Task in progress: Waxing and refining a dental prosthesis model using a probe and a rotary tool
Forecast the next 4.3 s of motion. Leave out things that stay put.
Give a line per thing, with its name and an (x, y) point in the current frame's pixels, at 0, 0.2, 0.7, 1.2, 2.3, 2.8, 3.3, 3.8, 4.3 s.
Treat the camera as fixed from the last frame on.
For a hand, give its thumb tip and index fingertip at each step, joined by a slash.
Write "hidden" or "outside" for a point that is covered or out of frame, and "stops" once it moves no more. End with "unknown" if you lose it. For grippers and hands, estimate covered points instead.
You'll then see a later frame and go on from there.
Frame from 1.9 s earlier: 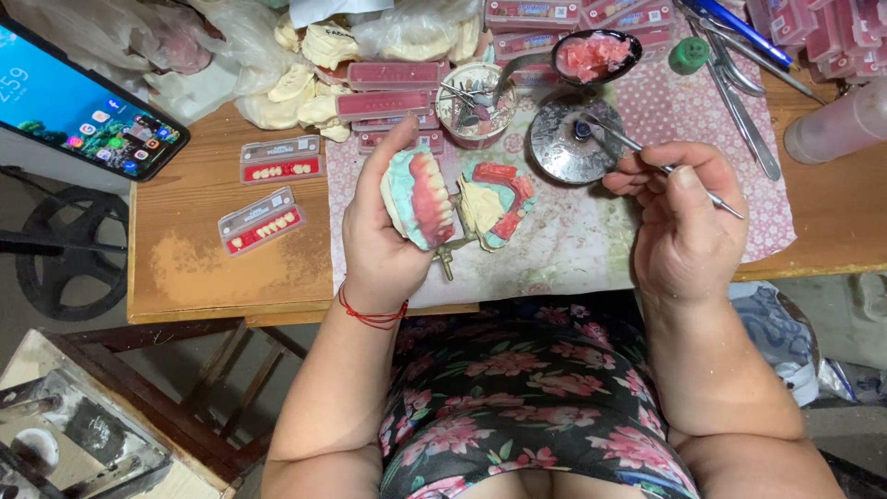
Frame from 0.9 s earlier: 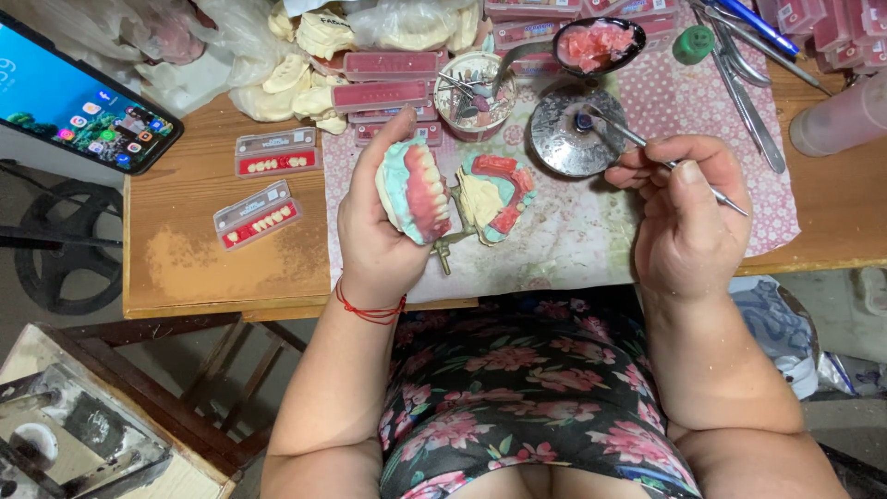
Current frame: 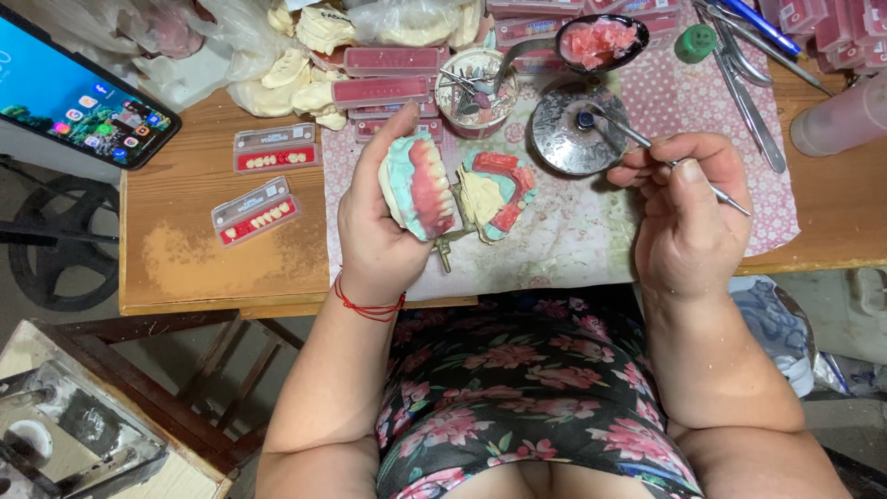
metal wax carving probe: (671, 161) (671, 160) (658, 175) (541, 244) (535, 246) (533, 247) (529, 238) (539, 251) (550, 255)
right hand: (681, 163)/(664, 153) (682, 163)/(665, 152) (666, 187)/(644, 170) (549, 287)/(536, 260) (547, 290)/(531, 264) (549, 291)/(532, 268) (547, 278)/(529, 252) (554, 282)/(536, 268) (561, 279)/(540, 265)

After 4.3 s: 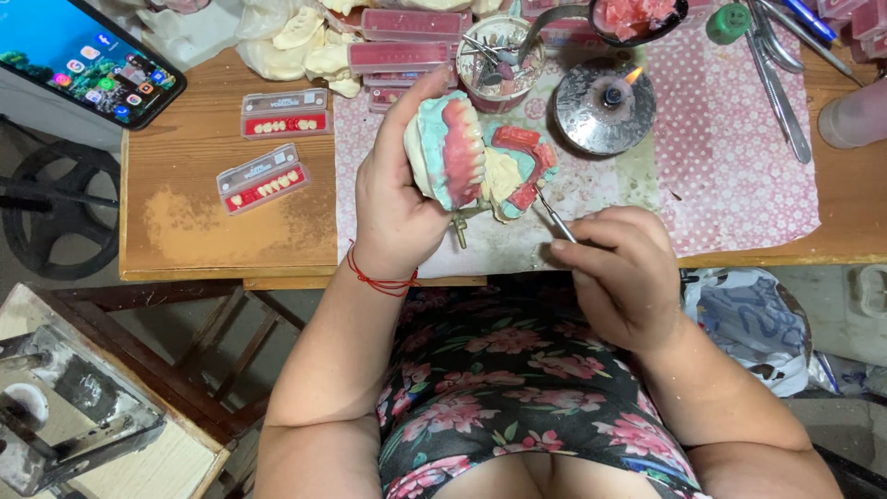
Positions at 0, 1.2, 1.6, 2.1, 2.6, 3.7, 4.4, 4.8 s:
dental models on hinged articulator: (467, 165) (467, 163) (469, 164) (468, 163) (458, 152) (455, 146) stops
metal wax carving probe: (570, 238) (709, 140) (582, 236) (581, 240) (737, 160) (685, 141) (702, 149) (702, 149)
small artificial tooth: hidden hidden hidden hidden hidden hidden (466, 280) (514, 283)
left hand: (483, 170)/(435, 79) (483, 171)/(434, 80) (484, 170)/(436, 79) (483, 168)/(436, 78) (469, 154)/(434, 56) (307, 175)/(315, 161) (461, 275)/(461, 265) (520, 290)/(511, 279)
right hand: (580, 263)/(559, 248) (758, 160)/(731, 148) (602, 263)/(585, 244) (595, 265)/(579, 251) (744, 163)/(711, 150) (716, 152)/(708, 136) (571, 270)/(565, 260) (522, 292)/(513, 282)

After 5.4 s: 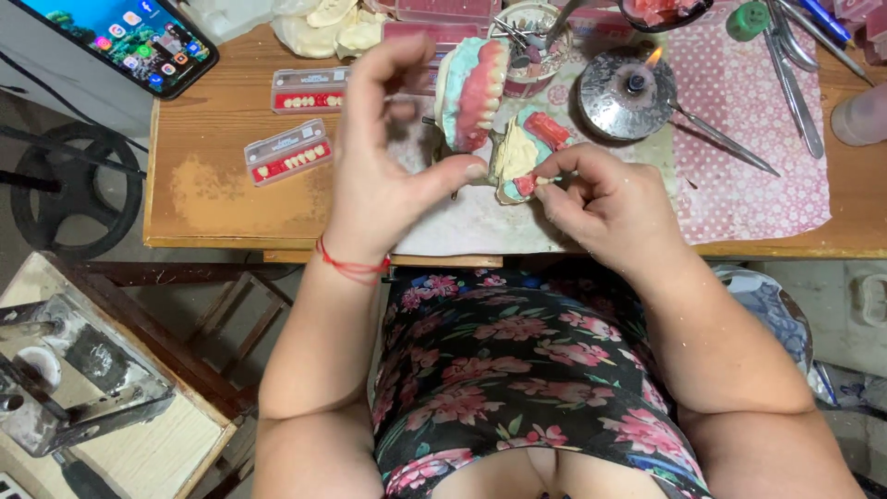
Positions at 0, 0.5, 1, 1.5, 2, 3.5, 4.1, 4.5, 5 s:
metal wax carving probe: (723, 140) (723, 140) (723, 140) (723, 140) (723, 140) (723, 140) (723, 140) (720, 140) (709, 152)
left hand: (480, 163)/(418, 52) (508, 161)/(463, 34) (506, 156)/(464, 33) (503, 156)/(463, 34) (502, 156)/(464, 33) (499, 159)/(462, 37) (503, 159)/(459, 36) (521, 133)/(446, 32) (483, 109)/(462, 31)
right hand: (540, 191)/(543, 180) (536, 191)/(538, 182) (529, 189)/(531, 184) (534, 191)/(532, 185) (530, 191)/(533, 180) (533, 187)/(533, 179) (538, 192)/(537, 164) (717, 144)/(745, 129) (697, 172)/(733, 129)

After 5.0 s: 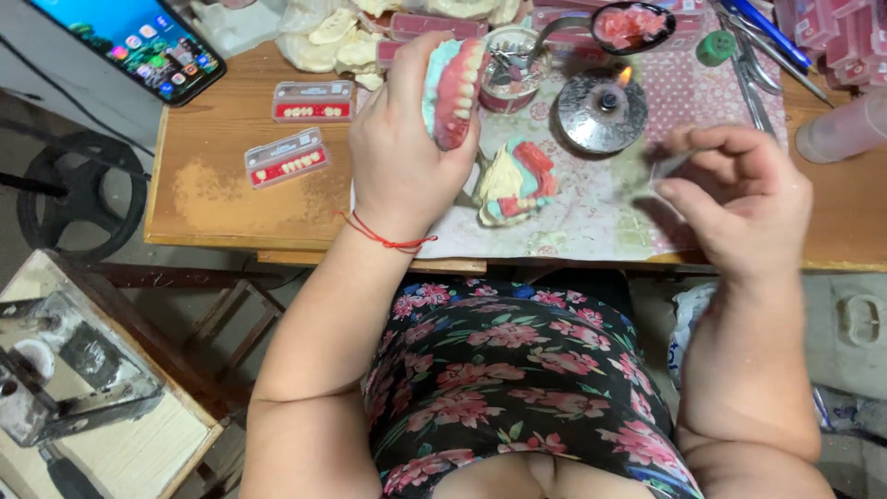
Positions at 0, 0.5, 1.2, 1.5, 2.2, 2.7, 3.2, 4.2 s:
dental models on hinged articulator: (468, 128) (542, 143) (532, 148) (534, 147) (533, 147) (531, 151) (496, 141) (526, 142)
metal wax carving probe: (679, 161) (700, 126) (624, 154) (621, 164) (622, 151) (615, 164) (559, 231) (753, 54)
left hand: (466, 115)/(446, 42) (555, 132)/(540, 70) (532, 155)/(528, 114) (529, 156)/(528, 111) (527, 158)/(529, 106) (533, 160)/(534, 87) (509, 143)/(523, 73) (541, 136)/(540, 85)
right hand: (669, 180)/(700, 140) (702, 115)/(679, 115) (603, 157)/(629, 158) (588, 159)/(624, 163) (579, 148)/(617, 155) (581, 160)/(616, 162) (526, 224)/(562, 231) outside/(767, 24)

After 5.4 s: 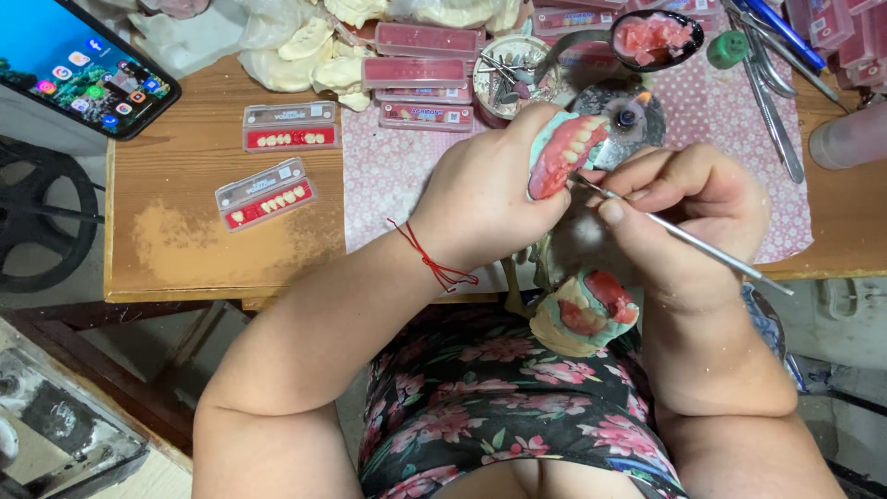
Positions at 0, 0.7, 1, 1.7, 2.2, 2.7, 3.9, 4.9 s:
dental models on hinged articulator: (557, 177) (556, 181) (553, 180) (558, 179) (557, 178) (557, 179) (569, 182) (569, 313)
metal wax carving probe: (676, 231) (658, 217) (645, 231) (646, 235) (637, 226) (643, 225) (770, 247) (593, 189)
left hand: (562, 192)/(558, 117) (563, 195)/(558, 147) (566, 191)/(557, 148) (564, 189)/(556, 153) (567, 185)/(556, 154) (571, 189)/(555, 156) (563, 201)/(563, 158) (577, 204)/(574, 157)
right hand: (607, 206)/(647, 211) (597, 207)/(637, 204) (586, 213)/(626, 217) (594, 213)/(627, 223) (586, 207)/(622, 217) (590, 207)/(629, 214) (637, 212)/(661, 191) (588, 173)/(591, 198)

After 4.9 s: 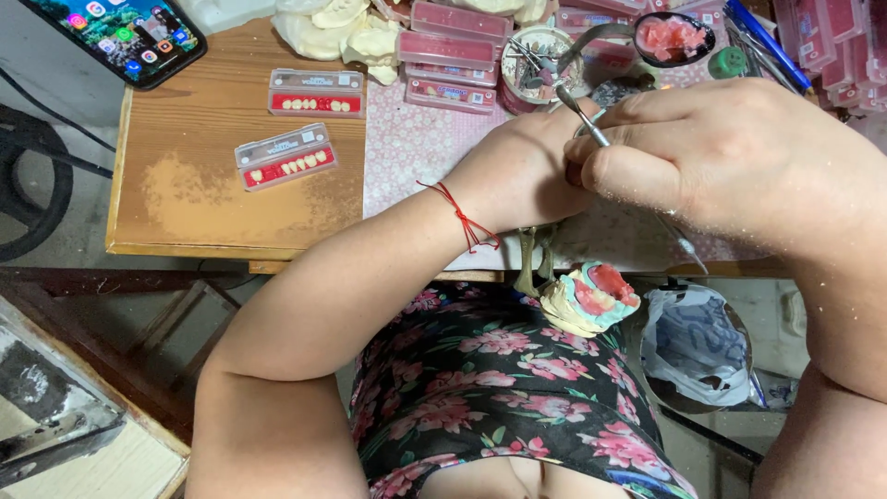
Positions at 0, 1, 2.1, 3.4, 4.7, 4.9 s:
dental models on hinged articulator: (575, 288) (572, 290) (583, 168) (576, 172) (583, 173) (566, 149)
metal wax carving probe: (617, 159) (605, 156) (814, 47) (810, 53) (818, 55) (819, 55)
left hand: (590, 184)/(589, 143) (585, 173)/(580, 148) (581, 186)/(577, 148) (575, 188)/(570, 154) (585, 192)/(589, 135) (576, 146)/(590, 81)
right hand: (612, 145)/(615, 167) (605, 136)/(609, 166) (734, 18)/outside (731, 13)/(720, 19) unknown

